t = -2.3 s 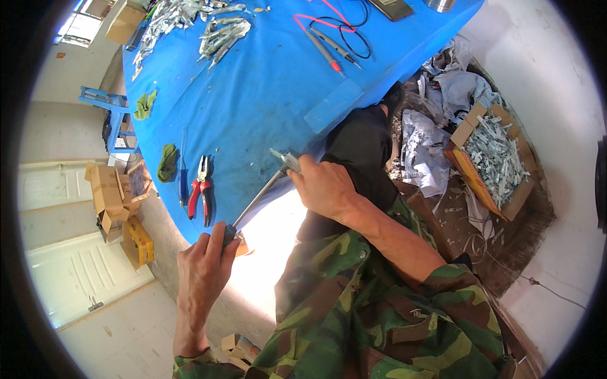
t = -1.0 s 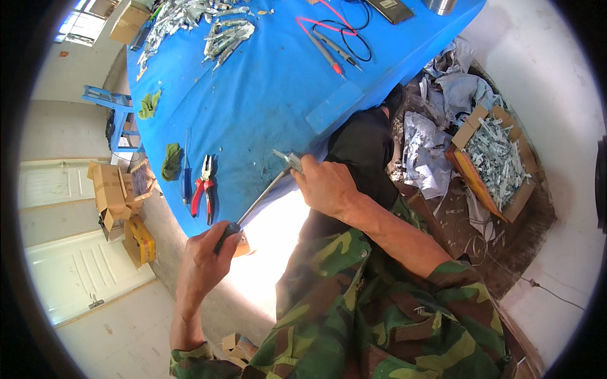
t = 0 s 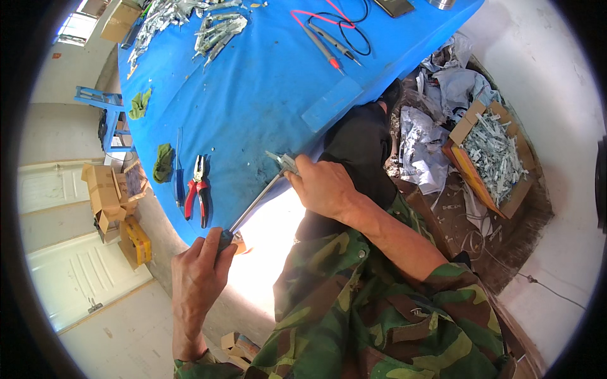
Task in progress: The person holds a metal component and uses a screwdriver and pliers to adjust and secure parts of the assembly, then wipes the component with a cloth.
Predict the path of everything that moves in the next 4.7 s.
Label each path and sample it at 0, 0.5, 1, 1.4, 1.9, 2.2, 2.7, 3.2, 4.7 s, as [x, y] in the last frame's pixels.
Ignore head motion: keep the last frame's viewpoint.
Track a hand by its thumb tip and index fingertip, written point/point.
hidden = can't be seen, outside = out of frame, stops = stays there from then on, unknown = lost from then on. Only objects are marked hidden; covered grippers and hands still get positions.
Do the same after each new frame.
large flathead screwdriver with dark teal handle: [245, 214] [244, 211] [246, 214] [246, 214] [246, 212] [246, 215] [248, 211] [249, 215] [269, 211]
slim silver metal component: [286, 164] [287, 164] [286, 164] [286, 163] [288, 162] [287, 164] [287, 164] [289, 163] [308, 159]
left hand: [232, 247]/[219, 233] [227, 243]/[221, 231] [230, 246]/[220, 233] [231, 246]/[220, 237] [231, 241]/[225, 233] [231, 244]/[221, 233] [233, 239]/[227, 229] [235, 243]/[228, 230] [262, 238]/[257, 231]
right hand: [290, 176]/[305, 175] [291, 176]/[306, 173] [290, 176]/[305, 174] [290, 176]/[306, 175] [291, 176]/[306, 175] [292, 178]/[306, 177] [291, 177]/[306, 178] [292, 179]/[307, 178] [311, 161]/[299, 165]

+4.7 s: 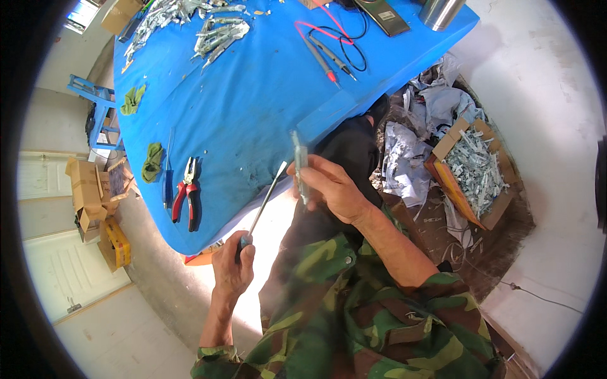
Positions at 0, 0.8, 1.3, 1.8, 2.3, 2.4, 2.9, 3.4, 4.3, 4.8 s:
large flathead screwdriver with dark teal handle: [258, 217] [270, 223] [253, 223] [269, 225] [258, 230] [266, 231] [268, 234] [265, 236] stops
slim silver metal component: [301, 167] [308, 165] [309, 170] [310, 176] [311, 175] [311, 174] [311, 175] [310, 178] [309, 182] [307, 182]
left hand: [251, 243]/[246, 237] [264, 255]/[257, 245] [253, 263]/[242, 245] [259, 258]/[253, 243] [255, 263]/[249, 249] [258, 266]/[253, 253] [261, 267]/[255, 256] [258, 272]/[251, 260] [259, 277]/[253, 266] [258, 278]/[252, 267]
right hand: [303, 169]/[290, 173] [308, 166]/[309, 157] [306, 171]/[309, 167] [307, 178]/[312, 173] [307, 177]/[312, 173] [307, 176]/[311, 173] [305, 178]/[311, 174] [300, 183]/[307, 178] [299, 187]/[303, 175] [298, 188]/[299, 176]

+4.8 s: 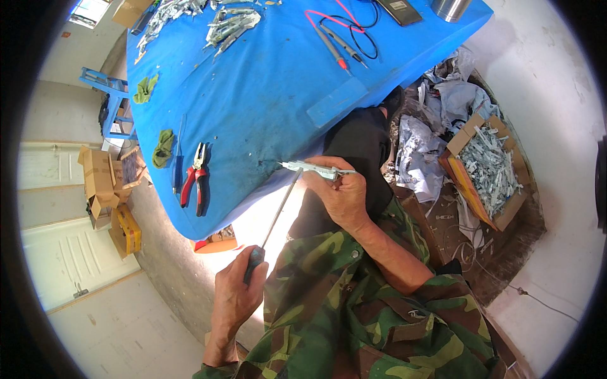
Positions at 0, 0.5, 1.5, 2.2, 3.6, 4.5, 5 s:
large flathead screwdriver with dark teal handle: [272, 226] [277, 222] [255, 214] [273, 215] [233, 165] [277, 210] [275, 208]
slim silver metal component: [316, 170] [317, 169] [319, 163] [318, 160] [314, 166] [323, 150] [320, 154]
left hand: [262, 265]/[257, 254] [268, 262]/[262, 248] [239, 245]/[232, 225] [262, 249]/[253, 227] [197, 172]/[197, 152] [257, 248]/[248, 231] [254, 246]/[246, 227]
right hand: [307, 175]/[309, 163] [307, 175]/[309, 164] [310, 168]/[312, 157] [315, 164]/[314, 155] [308, 174]/[310, 159] [333, 150]/[326, 149] [323, 156]/[323, 156]

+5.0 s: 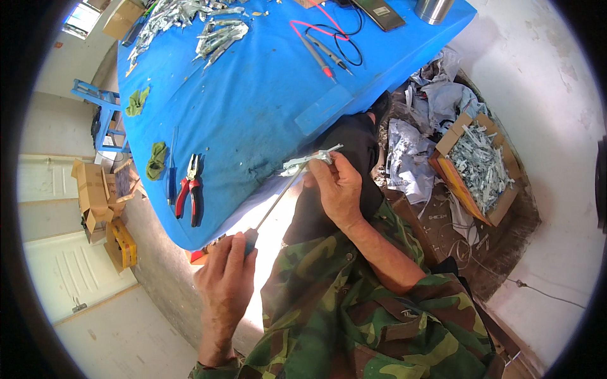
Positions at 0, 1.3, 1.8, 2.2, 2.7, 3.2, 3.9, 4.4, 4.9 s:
large flathead screwdriver with dark teal handle: [267, 215] [248, 207] [269, 212] [259, 217] [243, 219] [244, 225] [254, 231] [263, 224] [269, 228]
slim silver metal component: [309, 161] [310, 164] [323, 161] [325, 173] [317, 194] [317, 199] [317, 180] [320, 177] [325, 175]
left hand: [249, 253]/[240, 235] [221, 240]/[214, 220] [246, 251]/[240, 228] [233, 250]/[229, 227] [210, 244]/[208, 220] [212, 246]/[213, 227] [231, 257]/[224, 238] [240, 256]/[231, 238] [251, 260]/[244, 237]
right hand: [312, 163]/[312, 163] [314, 171]/[312, 167] [329, 162]/[321, 154] [333, 171]/[320, 168] [325, 184]/[310, 188] [326, 190]/[309, 193] [337, 166]/[319, 159] [333, 169]/[323, 154] [332, 172]/[325, 152]

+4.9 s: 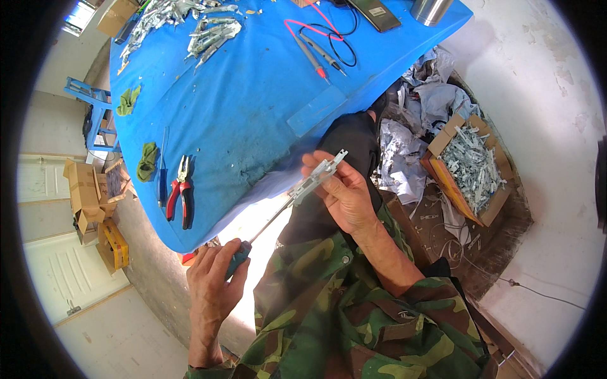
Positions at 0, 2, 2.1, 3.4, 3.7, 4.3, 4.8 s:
large flathead screwdriver with dark teal handle: [261, 231] [203, 169] [203, 170] stops
pliers with red and black handles: [181, 188] [181, 188] [181, 188] [289, 191] [321, 199] [309, 218] [316, 220]
slim silver metal component: [317, 177] [309, 179] [309, 179] [315, 215] [332, 221] [354, 200] [352, 198]
left hand: [243, 263]/[236, 241] [201, 204]/[185, 192] [199, 204]/[183, 194] [255, 218]/[249, 205] [315, 221]/[310, 204] [302, 241]/[307, 222] [303, 242]/[307, 216]
right hand: [324, 175]/[318, 154] [320, 171]/[314, 161] [319, 171]/[314, 161] [321, 202]/[304, 191] [334, 215]/[322, 198] [353, 199]/[350, 182] [351, 199]/[349, 183]

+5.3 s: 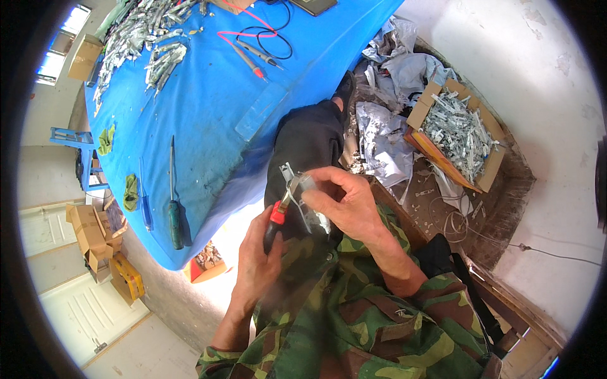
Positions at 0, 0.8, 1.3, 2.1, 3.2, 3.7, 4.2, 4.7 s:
pliers with red and black handles: [278, 213] [279, 216] [283, 223] [285, 216] [276, 210] [289, 207] stops
slim silver metal component: [310, 193] [304, 190] [309, 202] [312, 191] [321, 188] [332, 182] [443, 160] [390, 142]
flat slotted metal bracket: [295, 196] [296, 197] [302, 203] [308, 195] [299, 194] [309, 178] hidden hidden
left hand: [281, 238]/[272, 208] [281, 235]/[273, 213] [292, 239]/[293, 227] [285, 235]/[280, 210] [278, 223]/[277, 215] [290, 226]/[287, 204] [291, 224]/[291, 208] [298, 224]/[294, 208]
right hand: [305, 197]/[304, 180] [302, 198]/[307, 179] [311, 191]/[303, 183] [315, 187]/[315, 193] [321, 177]/[306, 180] [320, 192]/[313, 194] [454, 144]/[446, 140] [389, 152]/[379, 136]

